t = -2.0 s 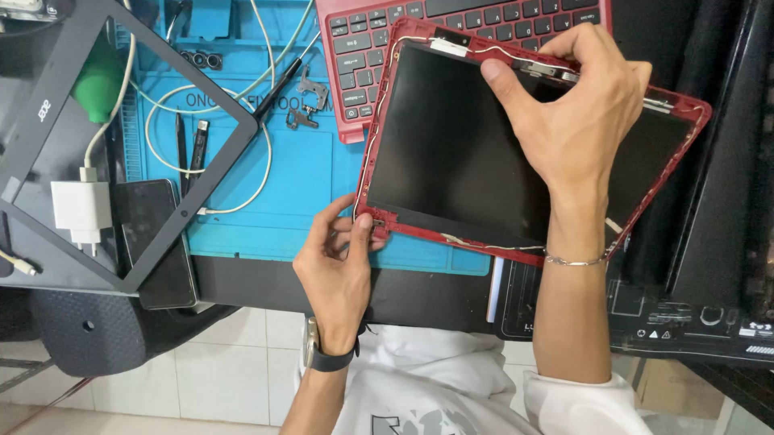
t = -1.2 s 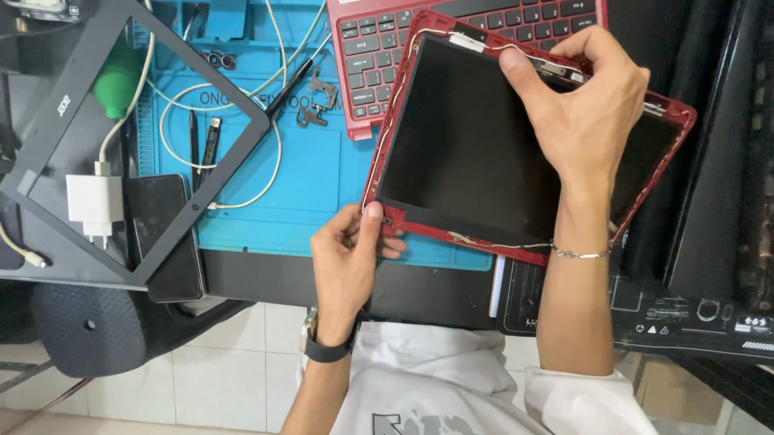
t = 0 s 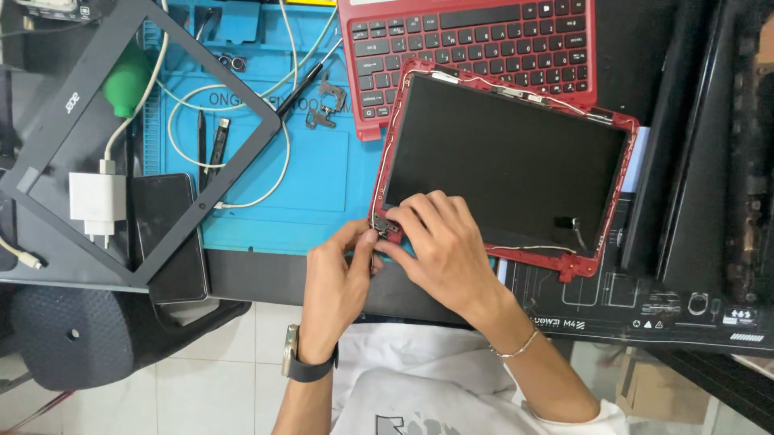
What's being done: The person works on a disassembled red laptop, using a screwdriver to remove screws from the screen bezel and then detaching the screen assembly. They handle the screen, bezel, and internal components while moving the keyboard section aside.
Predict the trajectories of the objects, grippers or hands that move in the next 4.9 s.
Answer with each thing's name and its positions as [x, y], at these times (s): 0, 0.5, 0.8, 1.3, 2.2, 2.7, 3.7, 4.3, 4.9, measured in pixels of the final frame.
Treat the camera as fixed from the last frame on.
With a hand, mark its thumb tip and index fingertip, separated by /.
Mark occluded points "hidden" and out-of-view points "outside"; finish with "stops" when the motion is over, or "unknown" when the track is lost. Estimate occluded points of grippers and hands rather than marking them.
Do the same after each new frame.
metal laptop hinge: [382, 226] [383, 225] [387, 224] [389, 228] [385, 232] [383, 234] [396, 253] [379, 243] [388, 246]
left hand: [373, 232]/[380, 227] [350, 208]/[351, 210] [354, 203]/[354, 203] [356, 201]/[355, 204] [360, 198]/[353, 205] [357, 204]/[356, 205] [386, 266]/[394, 270] [369, 250]/[376, 263] [377, 253]/[374, 275]
right hand: [389, 244]/[392, 213] [384, 237]/[391, 218] [387, 238]/[390, 220] [390, 239]/[391, 223] [397, 237]/[393, 230] [381, 248]/[388, 232] [396, 257]/[400, 236] [411, 245]/[417, 224] [429, 251]/[422, 238]

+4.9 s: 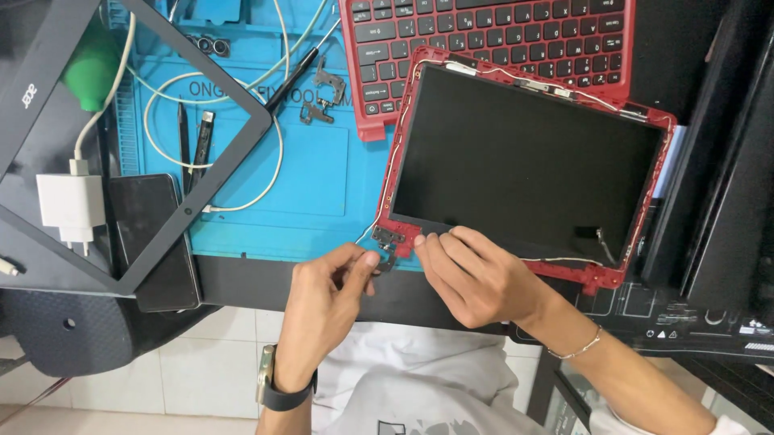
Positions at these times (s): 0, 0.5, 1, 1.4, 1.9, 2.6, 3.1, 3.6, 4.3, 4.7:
left hand: [375, 254]/[372, 277] [382, 262]/[384, 282] [388, 265]/[387, 279] [387, 262]/[384, 279] [387, 261]/[379, 278] [370, 252]/[369, 246] [380, 243]/[380, 241] [384, 236]/[380, 252] [368, 240]/[375, 248] [378, 238]/[381, 245]
right hand: [431, 254]/[424, 241] [435, 259]/[426, 247] [435, 260]/[428, 247] [430, 265]/[424, 251] [430, 268]/[421, 251] [425, 269]/[415, 249] [426, 268]/[412, 249] [422, 268]/[412, 250] [418, 262]/[408, 243] [416, 262]/[409, 246]

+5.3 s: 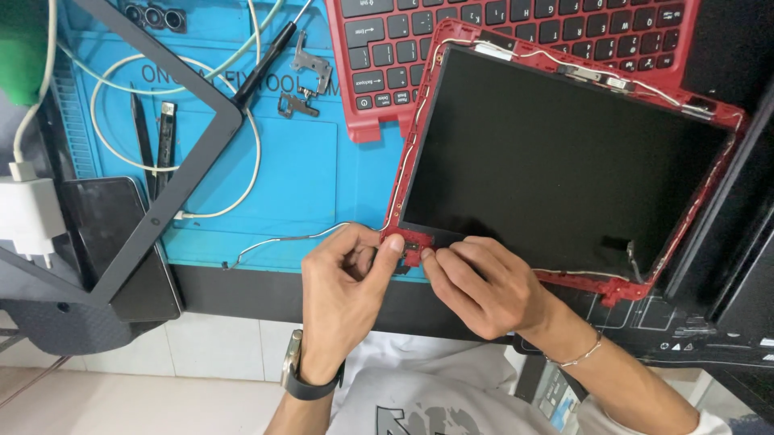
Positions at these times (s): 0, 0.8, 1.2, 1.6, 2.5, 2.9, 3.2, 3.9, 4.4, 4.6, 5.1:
left hand: [398, 238]/[381, 255] [383, 233]/[388, 251] [386, 235]/[388, 250] [386, 236]/[388, 250] [383, 242]/[389, 249] [382, 243]/[388, 248] [385, 248]/[387, 250] [385, 251]/[386, 253] [384, 246]/[384, 253] stops
right hand: [432, 264]/[425, 251] [423, 262]/[416, 247] [425, 260]/[421, 249] [427, 261]/[416, 248] [425, 260]/[415, 247] [426, 261]/[412, 244] [424, 262]/[412, 243] [422, 257]/[417, 239] stops

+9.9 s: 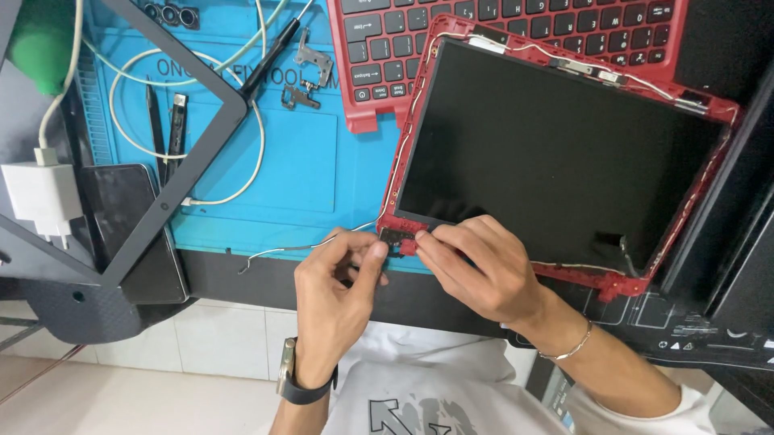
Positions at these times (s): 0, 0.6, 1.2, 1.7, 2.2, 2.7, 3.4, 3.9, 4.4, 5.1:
metal laptop hinge: [392, 242] [390, 241] [393, 248] [390, 241] [391, 249] [391, 245] [395, 241] [387, 238] [398, 246] [390, 259]
left hand: [382, 244]/[381, 247] [377, 251]/[379, 247] [378, 259]/[372, 252] [368, 283]/[385, 251] [369, 283]/[389, 263] [369, 278]/[384, 254] [374, 279]/[393, 250] [361, 275]/[377, 246] [372, 264]/[378, 248] [382, 242]/[378, 236]
right hand: [418, 253]/[420, 235] [417, 252]/[421, 237] [422, 248]/[415, 230] [408, 254]/[410, 231] [410, 256]/[409, 230] [412, 254]/[419, 231] [421, 242]/[422, 227] [417, 248]/[418, 225] [413, 256]/[410, 219] [396, 296]/[410, 278]

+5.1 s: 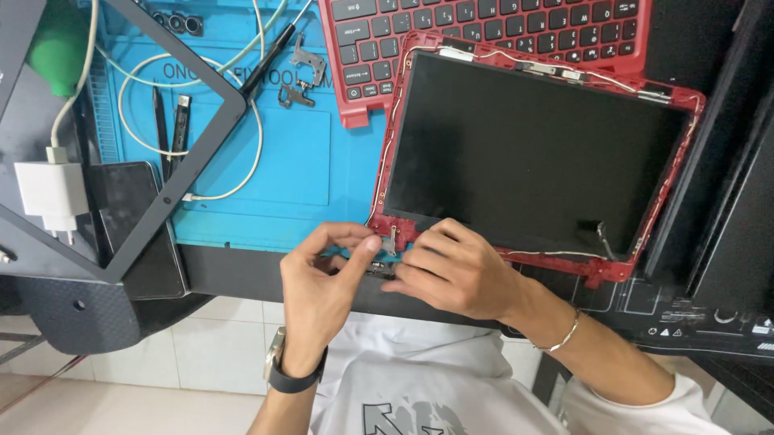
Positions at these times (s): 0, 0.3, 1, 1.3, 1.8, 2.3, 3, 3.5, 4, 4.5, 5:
metal laptop hinge: [382, 255] [380, 248] [387, 235] [394, 236] [401, 238] [403, 238] [396, 238] [390, 240] stops
left hand: [374, 239]/[371, 233] [369, 228]/[367, 225] [382, 224]/[365, 223] [379, 225]/[372, 217] [387, 228]/[403, 224] [390, 250]/[384, 242] [380, 251]/[383, 246] [377, 246]/[380, 242] [380, 246]/[374, 228] [365, 268]/[386, 241] [375, 262]/[385, 243]
right hand: [389, 291]/[402, 272] [398, 273]/[411, 262] [414, 246]/[419, 232] [412, 247]/[415, 213] [409, 237]/[409, 219] [405, 224]/[395, 211] [409, 225]/[403, 215] [408, 227]/[405, 217] [409, 227]/[400, 221] stops

